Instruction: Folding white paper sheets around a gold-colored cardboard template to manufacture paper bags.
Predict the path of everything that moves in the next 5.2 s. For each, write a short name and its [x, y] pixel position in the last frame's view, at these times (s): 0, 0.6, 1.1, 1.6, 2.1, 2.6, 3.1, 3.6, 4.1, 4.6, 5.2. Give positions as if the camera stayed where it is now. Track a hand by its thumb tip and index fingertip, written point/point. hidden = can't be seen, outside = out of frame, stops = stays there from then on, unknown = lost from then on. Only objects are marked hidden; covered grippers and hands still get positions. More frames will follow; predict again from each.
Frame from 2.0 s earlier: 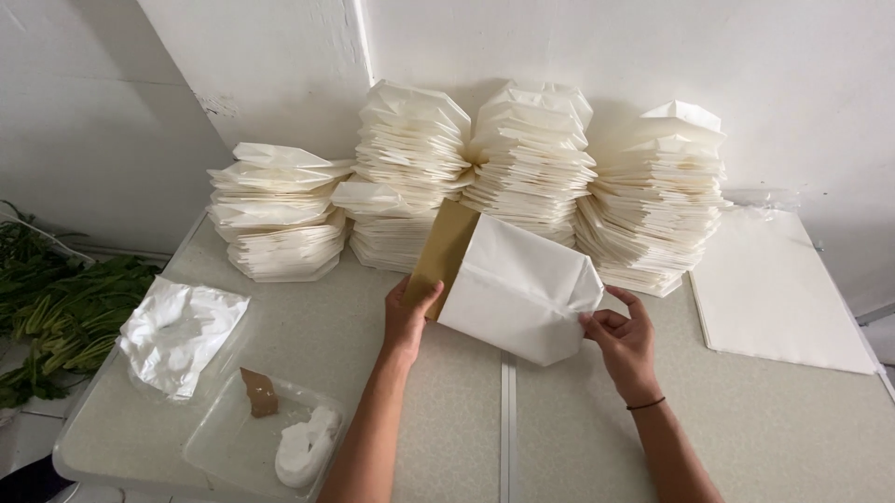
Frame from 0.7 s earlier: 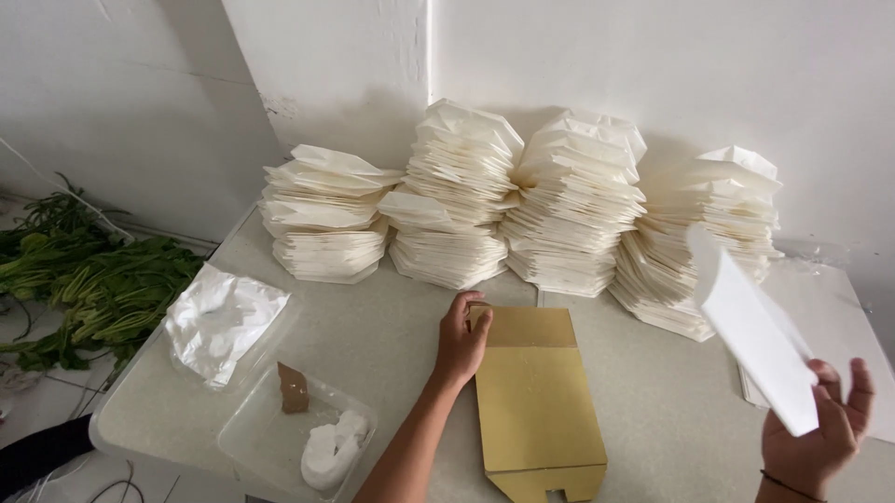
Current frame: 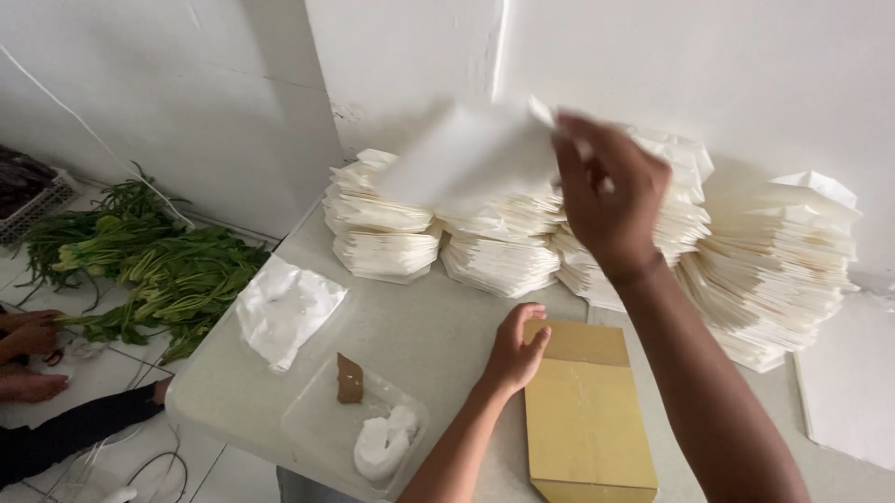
folded white paper bag: [468, 154] [386, 138] [370, 174] [405, 162] stops
white paper sheet: [856, 377] [856, 377] [856, 377] [856, 377] [856, 377] [856, 377] [893, 373] outside outside outside outside
left hand: [547, 330]/[542, 309] [550, 312]/[549, 299] [540, 317]/[538, 303] [543, 331]/[548, 310] [560, 345]/[574, 324] [574, 369]/[582, 347] [576, 371]/[582, 353] stops
right hand: [561, 134]/[556, 120] [408, 129]/[396, 108] [401, 182]/[392, 167] [445, 297]/[431, 254] [644, 454]/[674, 398] [726, 429]/[750, 393] outside [881, 421]/outside [882, 420]/outside [880, 419]/outside [893, 405]/outside

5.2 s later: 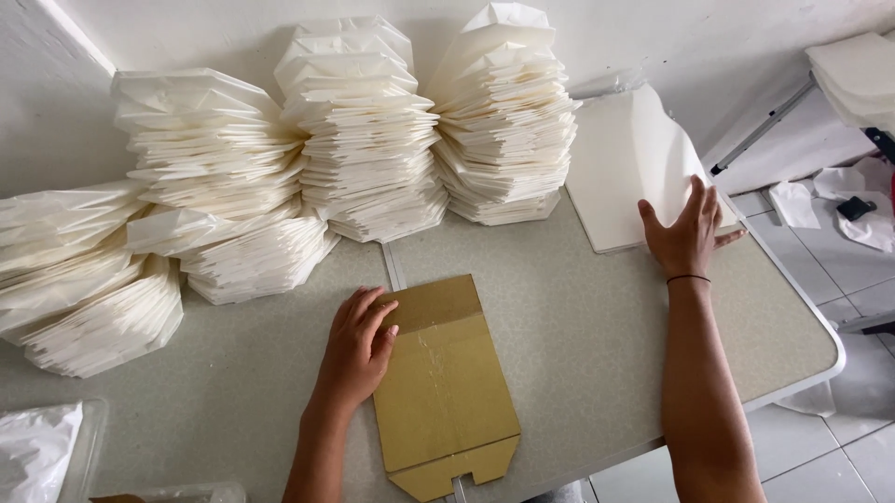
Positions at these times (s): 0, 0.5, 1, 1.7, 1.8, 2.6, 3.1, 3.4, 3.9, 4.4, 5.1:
gold cardboard template: [443, 383] [443, 383] [447, 391] [443, 405] [445, 406] [444, 380] [422, 378] [428, 374] [441, 368] [446, 342] [443, 341]
white paper sheet: [660, 165] [689, 147] [711, 316] [555, 394] [531, 400] [498, 355] [477, 350] [364, 433] stops
left hand: [395, 328]/[397, 303] [392, 328]/[393, 303] [404, 337]/[391, 303] [377, 330]/[370, 311] [379, 332]/[374, 314] [396, 337]/[390, 302] [364, 331]/[360, 297] [359, 333]/[359, 296] [345, 345]/[357, 298] [353, 334]/[357, 301] [359, 329]/[367, 309]
right hand: [640, 197]/[693, 173] [710, 196]/[786, 159] [795, 371]/[846, 336] [617, 373]/[634, 295] [589, 366]/[602, 285] [495, 492]/[492, 371] [462, 486]/[454, 377] [469, 478]/[452, 387] [488, 467]/[472, 371] [482, 443]/[476, 356] [486, 462]/[462, 355]

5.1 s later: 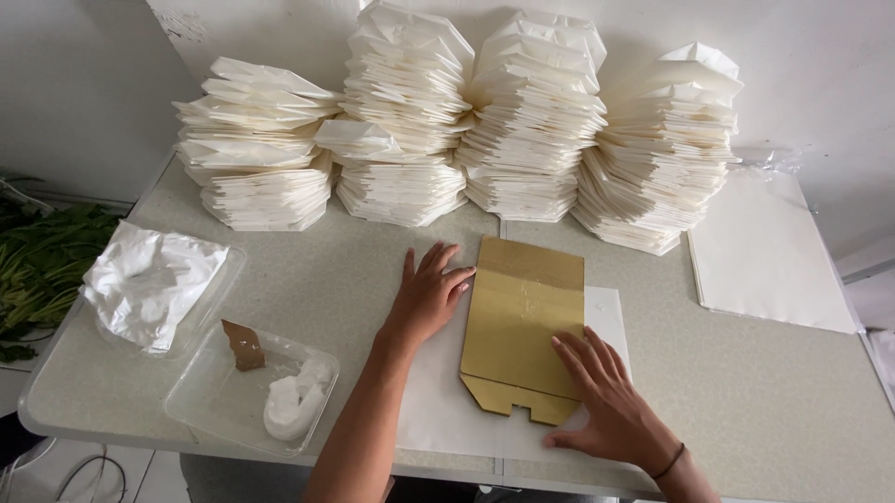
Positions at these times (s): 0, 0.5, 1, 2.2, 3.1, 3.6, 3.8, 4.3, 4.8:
left hand: [461, 285]/[472, 271] [455, 284]/[466, 263] [454, 285]/[465, 267] [453, 286]/[461, 276] [450, 281]/[459, 264] [449, 281]/[457, 264] [449, 284]/[456, 266] [449, 288]/[456, 265] [443, 290]/[429, 251]
right hand: [539, 446]/[555, 341] [571, 397]/[548, 362] [562, 390]/[548, 376] [563, 396]/[547, 381] [557, 386]/[574, 321] [557, 383]/[574, 317] stops

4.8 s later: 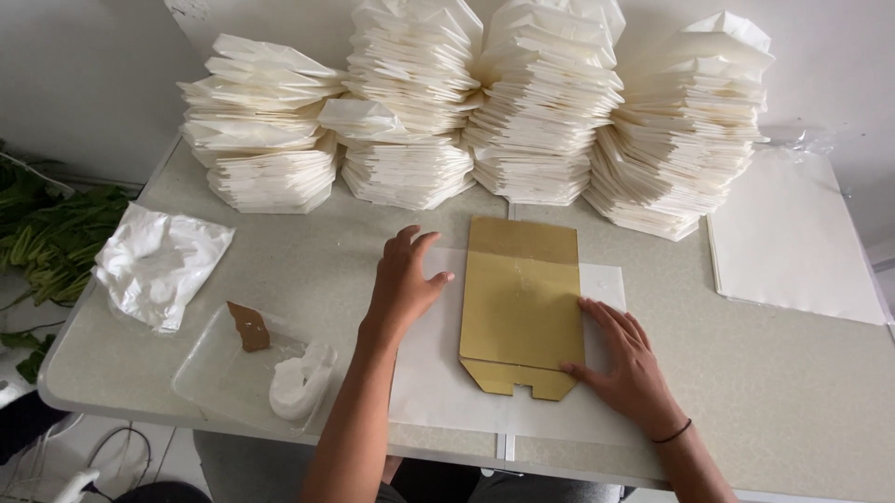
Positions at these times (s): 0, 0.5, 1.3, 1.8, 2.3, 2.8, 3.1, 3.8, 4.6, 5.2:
left hand: [449, 275]/[435, 236] [479, 360]/[471, 311] [474, 365]/[472, 333] [472, 366]/[471, 335] [471, 366]/[471, 337] [486, 397]/[470, 334] [487, 398]/[470, 332] [487, 394]/[470, 329] [447, 363]/[397, 326] [432, 385]/[382, 332]
right hand: [562, 366]/[584, 301] [565, 368]/[587, 301] [567, 368]/[586, 299] [566, 367]/[579, 299] [571, 365]/[585, 300] [562, 404]/[582, 309] [562, 397]/[579, 310] [562, 393]/[578, 309] stops

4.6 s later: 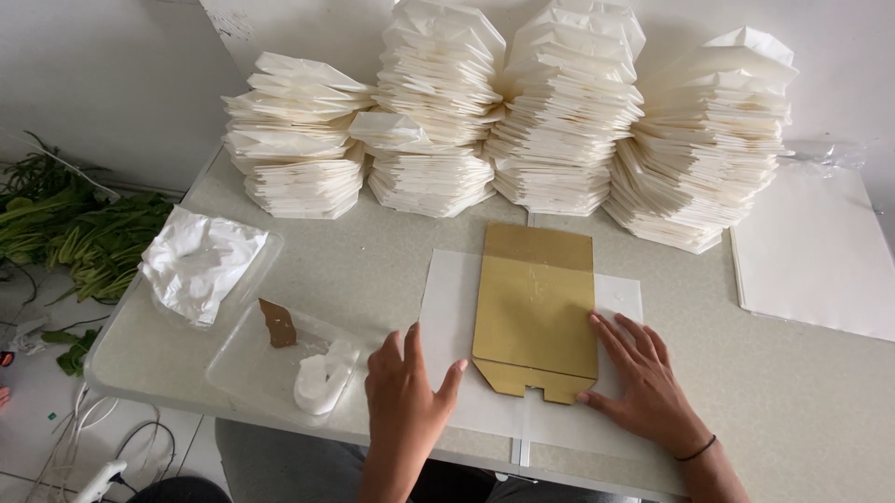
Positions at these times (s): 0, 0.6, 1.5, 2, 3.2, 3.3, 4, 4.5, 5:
gold cardboard template: [536, 312] [536, 312] [536, 312] [536, 312] [536, 312] [536, 312] [550, 318] [551, 322] [555, 325]
white paper sheet: [457, 342] [458, 342] [504, 343] [468, 332] [505, 363] [504, 359] [510, 362] stops
left hand: [461, 363]/[414, 326] [446, 383]/[400, 329] [497, 430]/[515, 406] [491, 420]/[481, 368] [550, 475]/[559, 427] [539, 487]/[557, 420] [491, 360]/[489, 312] stops
right hand: [576, 397]/[594, 316] [577, 394]/[592, 316] [577, 396]/[590, 321] [577, 398]/[590, 320] [522, 370]/[499, 321] [526, 366]/[505, 317] [556, 304]/[584, 261] [544, 311]/[559, 240] [541, 280]/[546, 234]

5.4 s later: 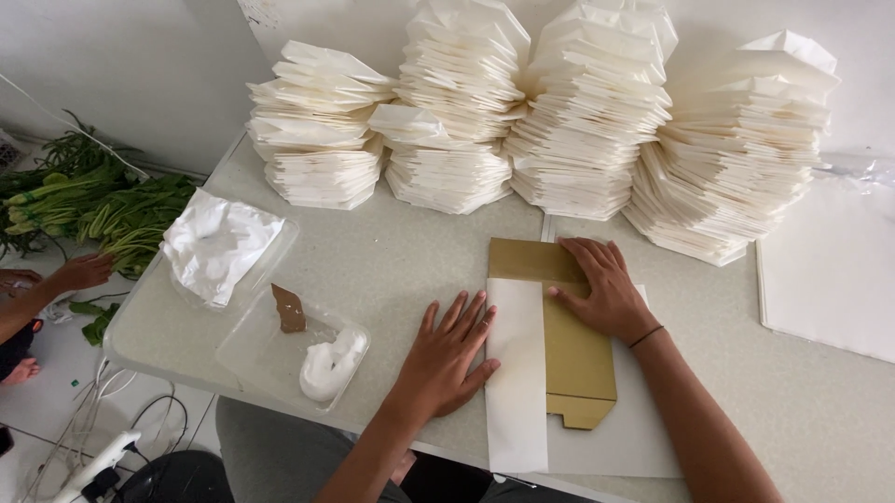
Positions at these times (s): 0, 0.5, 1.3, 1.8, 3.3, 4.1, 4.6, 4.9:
white paper sheet: [519, 372] [478, 354] [468, 363] [461, 374] [462, 362] [517, 375] [526, 376] [531, 381]
left hand: [498, 361]/[494, 308] [485, 435]/[462, 383] [453, 420]/[437, 370] [449, 351]/[405, 303] [453, 348]/[421, 296] [519, 358]/[515, 310] [523, 349]/[521, 309] [528, 353]/[530, 310]
right hand: [550, 289]/[559, 241] [548, 286]/[557, 240] [548, 290]/[558, 239] [546, 294]/[556, 243] [519, 461]/[486, 338] [538, 315]/[551, 267] [555, 312]/[569, 262] [554, 306]/[563, 263]

